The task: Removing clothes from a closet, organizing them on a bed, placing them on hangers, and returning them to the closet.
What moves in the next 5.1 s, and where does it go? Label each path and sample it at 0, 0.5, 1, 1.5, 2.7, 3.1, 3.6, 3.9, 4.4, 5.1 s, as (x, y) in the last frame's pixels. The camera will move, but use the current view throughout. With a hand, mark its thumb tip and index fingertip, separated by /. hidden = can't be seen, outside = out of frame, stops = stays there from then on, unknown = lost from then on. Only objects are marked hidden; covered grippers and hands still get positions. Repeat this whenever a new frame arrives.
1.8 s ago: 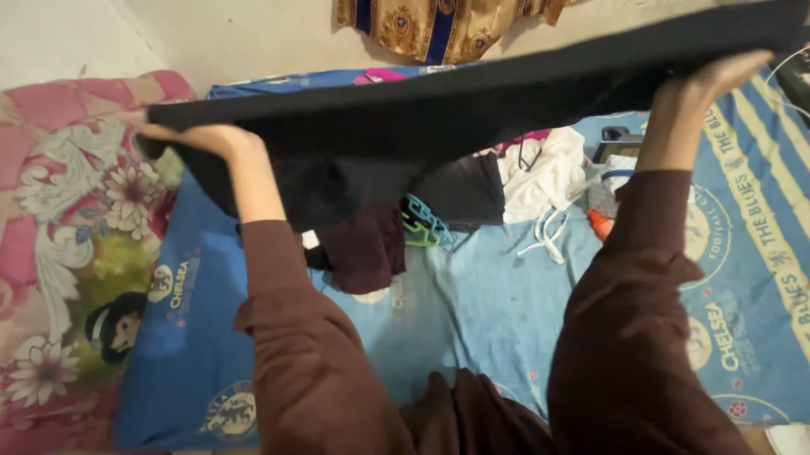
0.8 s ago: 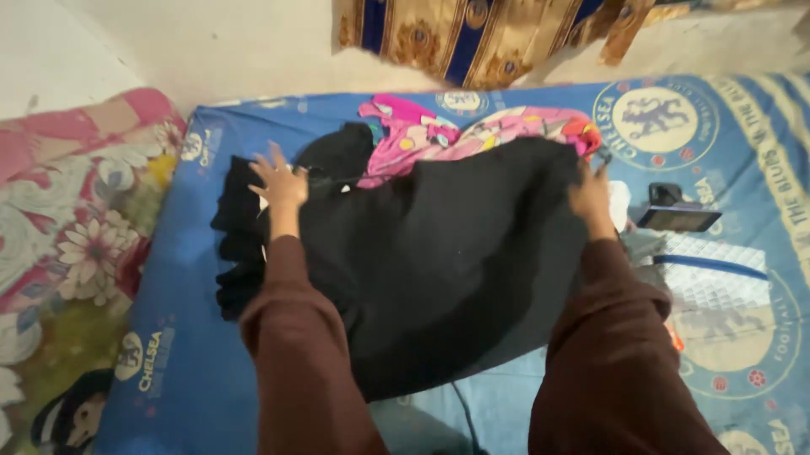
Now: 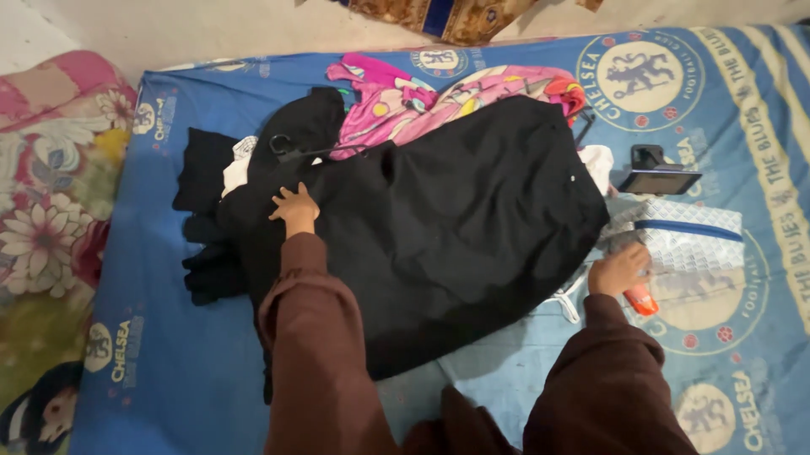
black trousers: (424, 240) (418, 248) (418, 248) (418, 248) (418, 248) (418, 248) (418, 248) (418, 248) (418, 248) (425, 258)
orange spray bottle: (640, 298) (617, 295) (586, 190) (585, 197) (517, 226) (454, 257) (536, 276) (636, 248) (633, 324) (633, 324)
left hand: (310, 212)/(300, 181) (313, 219)/(303, 197) (415, 189)/(415, 180) (321, 265)/(318, 271) (295, 233)/(290, 241) (299, 222)/(294, 232) (309, 240)/(300, 248) (328, 256)/(320, 262) (337, 249)/(334, 251) (457, 228)/(457, 223)
right hand: (604, 251)/(624, 241) (602, 282)/(625, 279) (567, 162)/(577, 155) (546, 162)/(578, 119) (496, 205)/(508, 172) (446, 253)/(442, 221) (520, 267)/(527, 239) (615, 229)/(644, 206) (602, 284)/(619, 267) (575, 221)/(566, 221)

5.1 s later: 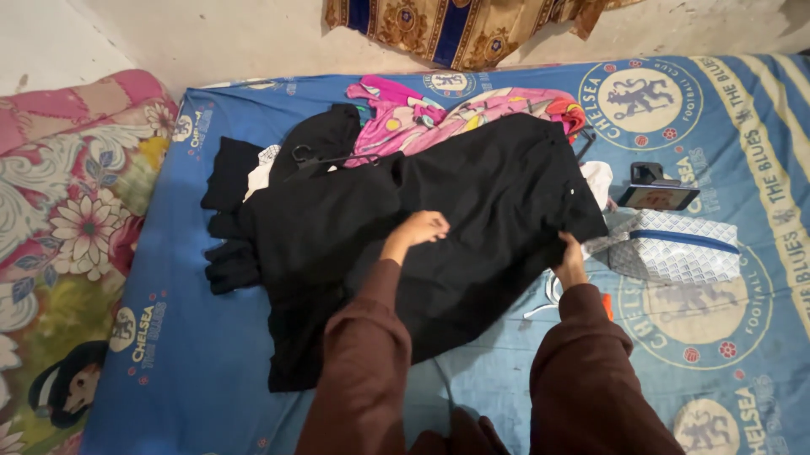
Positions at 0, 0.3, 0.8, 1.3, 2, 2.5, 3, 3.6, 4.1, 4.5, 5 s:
black trousers: (411, 253) (394, 233) (416, 189) (407, 116) (377, 21) (397, 200) (403, 236) (344, 228) (349, 235) (366, 254) (387, 252)
left hand: (446, 231)/(446, 227) (507, 233)/(495, 183) (340, 191)/(341, 183) (120, 83)/(114, 53) (4, 12)/outside (96, 250)/(107, 239) (143, 289)/(153, 287) (495, 195)/(494, 150) (492, 174)/(493, 150) (489, 168)/(496, 150) (477, 182)/(480, 172)
right hand: (561, 230)/(553, 231) (555, 159)/(538, 154) (636, 95)/(629, 98) (804, 1)/outside outside (637, 221)/(639, 213) (618, 231)/(604, 230) (517, 141)/(517, 156) (494, 177)/(503, 171) (496, 174)/(494, 144) (510, 196)/(513, 175)

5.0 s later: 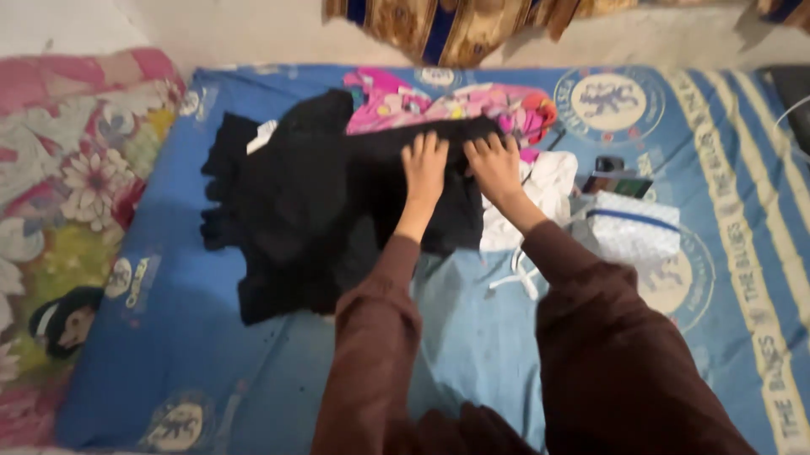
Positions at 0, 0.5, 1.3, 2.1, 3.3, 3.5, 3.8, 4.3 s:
black trousers: (348, 202) (400, 174) (409, 165) (417, 58) (389, 220) (384, 218) (384, 212) (375, 207)
left hand: (440, 157)/(443, 148) (299, 193)/(302, 185) (143, 155)/(136, 150) (71, 59)/(70, 46) (274, 149)/(264, 125) (350, 172)/(353, 155) (361, 170)/(352, 154) (335, 168)/(340, 157)
right hand: (467, 169)/(470, 150) (581, 144)/(577, 141) (663, 105)/(654, 93) unknown

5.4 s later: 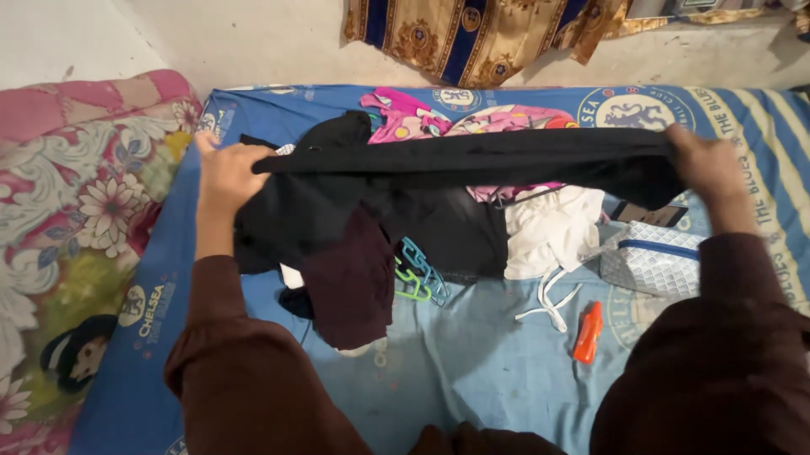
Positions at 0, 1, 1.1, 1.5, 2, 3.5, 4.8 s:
black trousers: (443, 158) (436, 246) (421, 248) (411, 228) (402, 225) (416, 237) (428, 241)
left hand: (274, 167)/(272, 159) (161, 215)/(164, 212) (155, 207)/(159, 204) (212, 188)/(210, 185) (201, 218)/(202, 215) (388, 218)/(384, 197) (428, 251)/(406, 221)
right hand: (669, 150)/(670, 141) (679, 226)/(670, 215) (650, 225)/(644, 214) (589, 189)/(595, 182) (598, 198)/(592, 191) (474, 217)/(490, 199) (518, 241)/(527, 245)

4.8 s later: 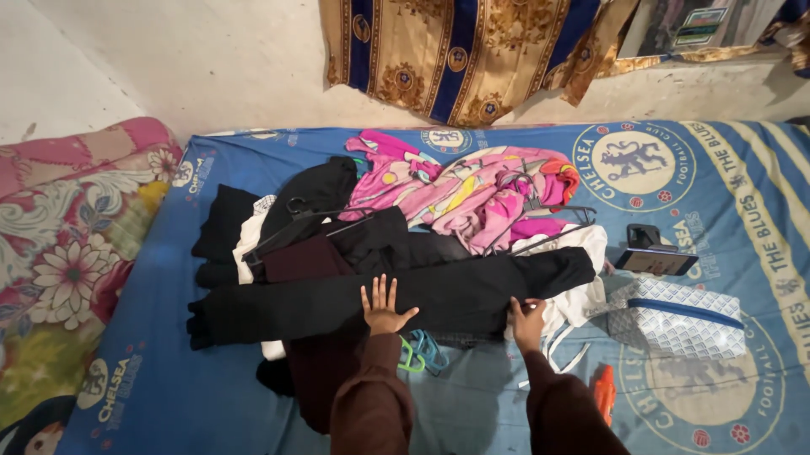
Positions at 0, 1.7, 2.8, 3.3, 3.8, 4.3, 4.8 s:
black trousers: (418, 297) (629, 249) (540, 172) (540, 177) (548, 189) (544, 235) (595, 229)
black plastic hanger: (305, 222) (305, 222) (300, 218) (309, 204) (329, 173) (447, 167) (495, 156)
maroon garment: (316, 348) (316, 348) (316, 348) (329, 297) (320, 311) outside outside
left hand: (418, 308)/(393, 275) (421, 357)/(422, 335) (286, 242)/(262, 234) (296, 241)/(268, 233) (300, 190)/(281, 204) (388, 204)/(356, 216) (437, 212)/(397, 239)
right hand: (514, 296)/(524, 300) outside (574, 171)/(567, 171) (569, 181)/(566, 177) (572, 208)/(592, 187) (525, 199)/(569, 177) (580, 171)/(622, 136)

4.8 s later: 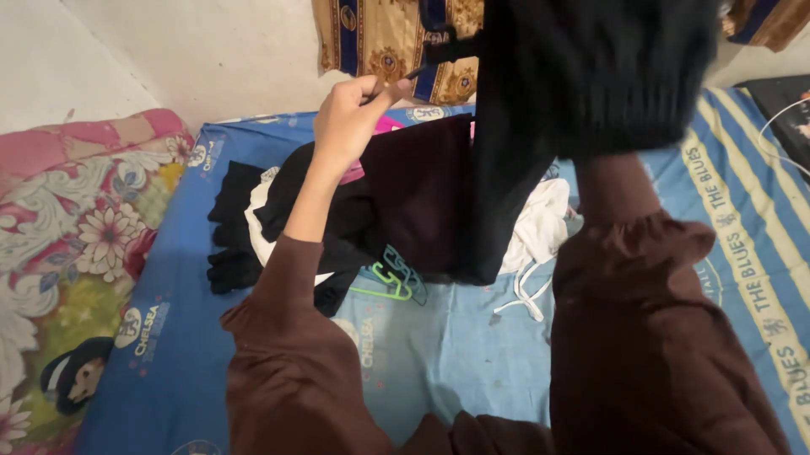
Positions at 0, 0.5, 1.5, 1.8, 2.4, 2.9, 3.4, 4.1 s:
black trousers: (532, 114) (491, 154) (499, 86) (504, 99) (501, 127) (460, 222) (451, 203) (469, 194)
black plastic hanger: (449, 53) (463, 65) (483, 131) (479, 141) (495, 170) (437, 113) (404, 35) (417, 71)
maroon garment: (420, 196) (411, 205) (420, 202) (412, 216) (416, 230) (383, 231) (356, 198) (385, 196)
left hand: (407, 81)/(382, 117) (415, 89)/(396, 109) (436, 129)/(389, 139) (434, 143)/(392, 151) (449, 172)/(400, 181) (400, 117)/(376, 127) (340, 41)/(304, 74) (379, 85)/(359, 105)
right hand: (516, 69)/(541, 35) (485, 106)/(486, 82) (480, 61)/(491, 25) (466, 67)/(492, 22) (464, 81)/(511, 29) (424, 129)/(419, 135) (507, 149)/(519, 149) (497, 122)/(488, 99)

